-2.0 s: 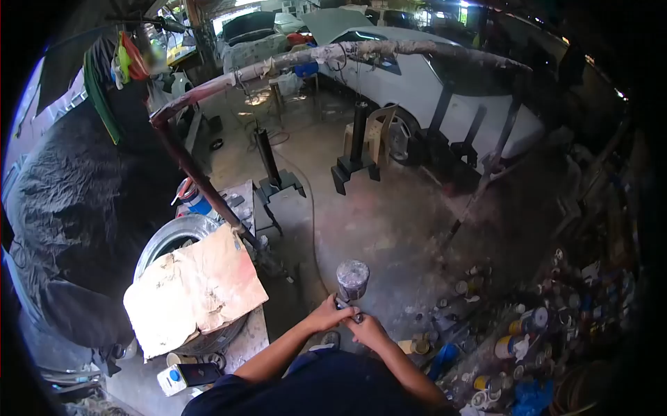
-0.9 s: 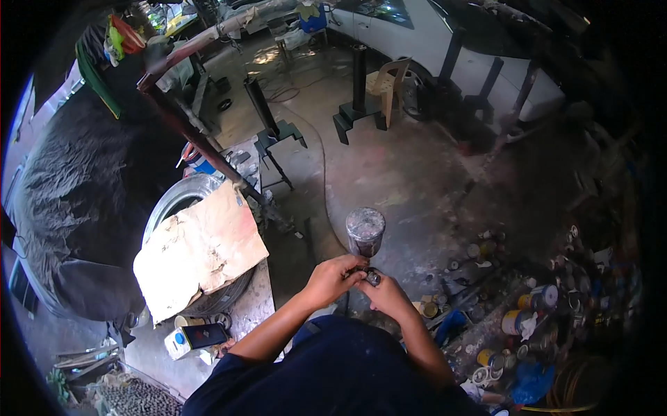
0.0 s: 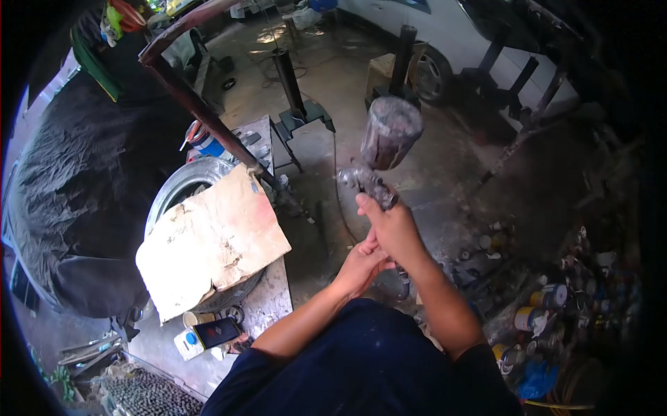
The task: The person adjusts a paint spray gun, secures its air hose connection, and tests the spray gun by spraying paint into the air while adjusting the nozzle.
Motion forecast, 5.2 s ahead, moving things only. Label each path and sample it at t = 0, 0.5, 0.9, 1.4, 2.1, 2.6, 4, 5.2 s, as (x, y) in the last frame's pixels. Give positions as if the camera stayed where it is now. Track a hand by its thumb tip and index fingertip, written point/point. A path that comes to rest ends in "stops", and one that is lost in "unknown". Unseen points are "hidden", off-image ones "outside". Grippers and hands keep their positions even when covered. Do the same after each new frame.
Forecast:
metal paint spray gun with cup: (379, 161) (352, 93) (367, 95) (396, 90) (390, 81) (382, 69) (373, 30) (198, 59)
thin reddish air hose: (401, 286) (319, 215) (335, 193) (454, 134) (508, 115) (491, 101) (459, 38) (197, 228)
left hand: (387, 245)/(395, 236) (373, 183)/(384, 176) (382, 181)/(392, 178) (416, 214)/(420, 210) (395, 233)/(395, 226) (397, 204)/(398, 198) (418, 121)/(425, 108) (290, 211)/(309, 214)
right hand: (361, 197)/(368, 201) (336, 117)/(348, 143) (353, 117)/(360, 142) (405, 126)/(407, 123) (411, 113)/(406, 108) (410, 109)/(405, 102) (372, 58)/(380, 61) (193, 91)/(226, 73)

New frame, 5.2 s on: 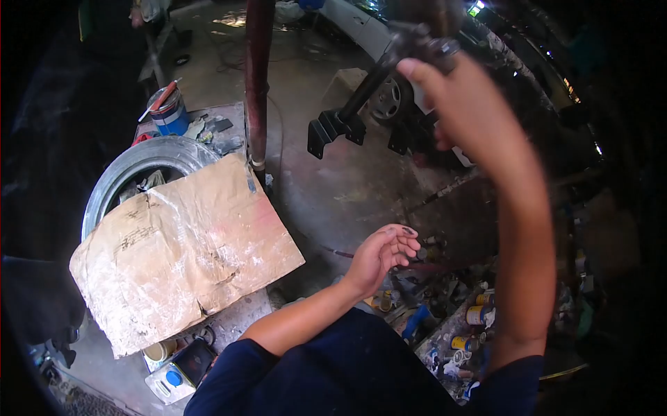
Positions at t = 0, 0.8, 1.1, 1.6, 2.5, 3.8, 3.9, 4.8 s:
metal paint spray gun with cup: (422, 40) (306, 113) (279, 150) (298, 155) (383, 192) (396, 170) (394, 163) (394, 171)
thin reddish air hose: (342, 253) (369, 280) (319, 122) (329, 102) (357, 262) (403, 187) (406, 181) (410, 215)
left hand: (391, 230)/(411, 234) (352, 267)/(362, 267) (349, 293)/(356, 292) (350, 294)/(353, 296) (330, 305)/(331, 302) (382, 225)/(383, 223) (375, 222)/(376, 221) (376, 212)/(372, 208)
right hand: (407, 69)/(421, 71) (306, 175)/(326, 164) (293, 195)/(300, 184) (316, 205)/(322, 192) (351, 204)/(359, 194) (392, 193)/(387, 191) (391, 188)/(385, 184) (392, 194)/(384, 184)

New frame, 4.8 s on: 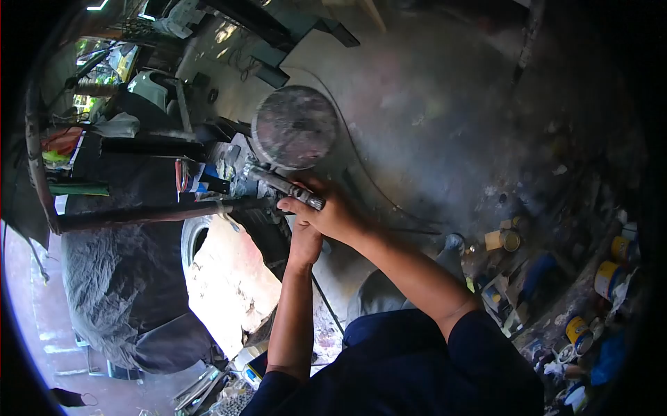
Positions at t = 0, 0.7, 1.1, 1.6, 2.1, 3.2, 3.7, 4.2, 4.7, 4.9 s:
metal paint spray gun with cup: (287, 154) (372, 74) (271, 38) (157, 100) (183, 117) (82, 76) hidden hidden outside outside
thin reddish air hose: (380, 192) (258, 240) (394, 365) (279, 364) (280, 331) (245, 356) (216, 371) (372, 406) (438, 155) (508, 122)
left hand: (328, 208)/(330, 199) (418, 239)/(435, 225) (415, 241)/(436, 217) (305, 281)/(333, 253) (282, 248)/(308, 223) (169, 262)/(187, 257) (170, 296)/(209, 294) (459, 221)/(493, 196) (463, 243)/(471, 231) (466, 247)/(470, 240)
right hand: (281, 207)/(289, 182) (336, 185)/(369, 165) (263, 182)/(322, 151) (195, 205)/(216, 161) (211, 193)/(228, 167) (114, 143)/(130, 102) (51, 154)/(78, 124) outside/(362, 53) (453, 21)/(456, 56) outside/(460, 10)

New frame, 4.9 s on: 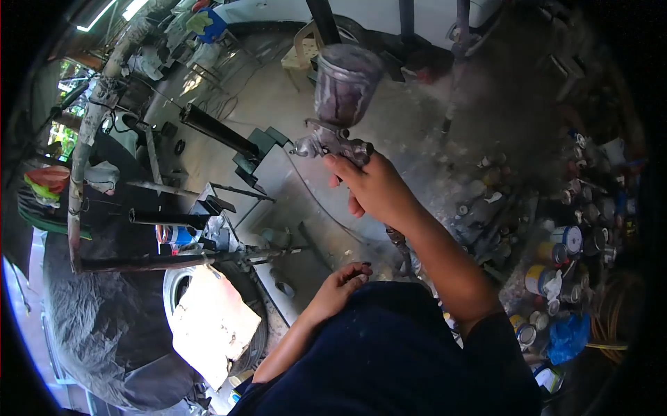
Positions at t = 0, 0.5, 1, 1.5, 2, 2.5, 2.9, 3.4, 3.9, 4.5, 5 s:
metal paint spray gun with cup: (339, 114) (318, 89) (294, 70) (333, 188) (318, 199) (317, 206) (331, 184) (336, 155) (334, 158) (341, 169) (369, 132)
thin reddish air hose: (344, 229) (369, 209) (376, 229) (389, 245) (281, 229) (280, 241) (305, 242) (413, 234) (423, 228) (422, 223) (289, 221)
left hand: (364, 276)/(370, 272) (370, 275)/(375, 269) (368, 273)/(374, 268) (351, 286)/(355, 276) (302, 316)/(307, 310) (296, 320)/(301, 313) (306, 312)/(311, 306) (340, 301)/(339, 294) (355, 295)/(353, 287) (360, 280)/(360, 272) (373, 233)/(387, 230)
right hand: (327, 160)/(338, 169) (307, 135)/(320, 147) (282, 122)/(302, 131) (318, 216)/(329, 208) (293, 222)/(305, 215) (297, 228)/(308, 219) (313, 220)/(322, 210) (331, 195)/(333, 183) (337, 194)/(339, 193) (345, 214)/(347, 205) (339, 185)/(358, 171)

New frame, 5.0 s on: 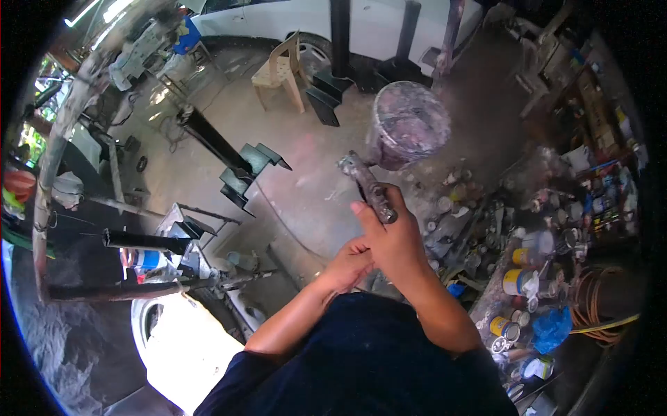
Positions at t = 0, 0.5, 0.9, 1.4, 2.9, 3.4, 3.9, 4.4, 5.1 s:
metal paint spray gun with cup: (388, 154) (322, 136) (340, 108) (346, 81) (382, 63) (472, 55) (519, 13) (455, 93) (385, 136)
thin reddish air hose: (302, 244) (304, 291) (301, 304) (298, 294) (360, 285) (443, 249) (539, 166) (441, 182) (347, 206)
left hand: (381, 253)/(393, 249) (346, 243)/(362, 237) (346, 238)/(365, 235) (347, 217)/(367, 213) (352, 267)/(368, 264) (381, 264)/(387, 258) (433, 247)/(431, 239) (433, 239)/(431, 237) (350, 262)/(355, 259)
right hand: (358, 206)/(373, 192) (295, 193)/(326, 187) (295, 171)/(343, 161) (308, 132)/(353, 129) (356, 130)/(397, 126) (459, 68)/(449, 83) (522, 18)/(495, 24) (443, 123)/(442, 126) (361, 157)/(372, 159)

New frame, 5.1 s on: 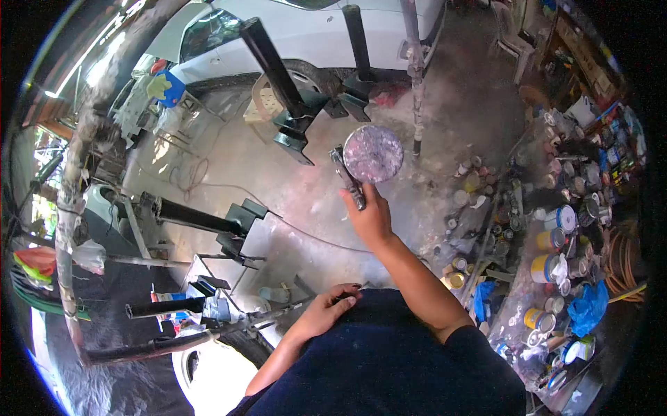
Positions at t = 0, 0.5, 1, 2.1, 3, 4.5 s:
metal paint spray gun with cup: (363, 163) (367, 179) (404, 178) (394, 113) (441, 126) (373, 60)
thin reddish air hose: (339, 245) (337, 253) (364, 228) (474, 170) (388, 173) (363, 262)
left hand: (353, 300)/(359, 294) (341, 308)/(348, 298) (366, 293)/(368, 285) (433, 239)/(423, 239) (442, 215)/(445, 212) (391, 160)/(398, 155)
right hand: (342, 193)/(355, 191) (349, 202)/(354, 191) (372, 197)/(383, 173) (413, 149)/(402, 145) (429, 164)/(431, 152) (349, 96)/(368, 107)

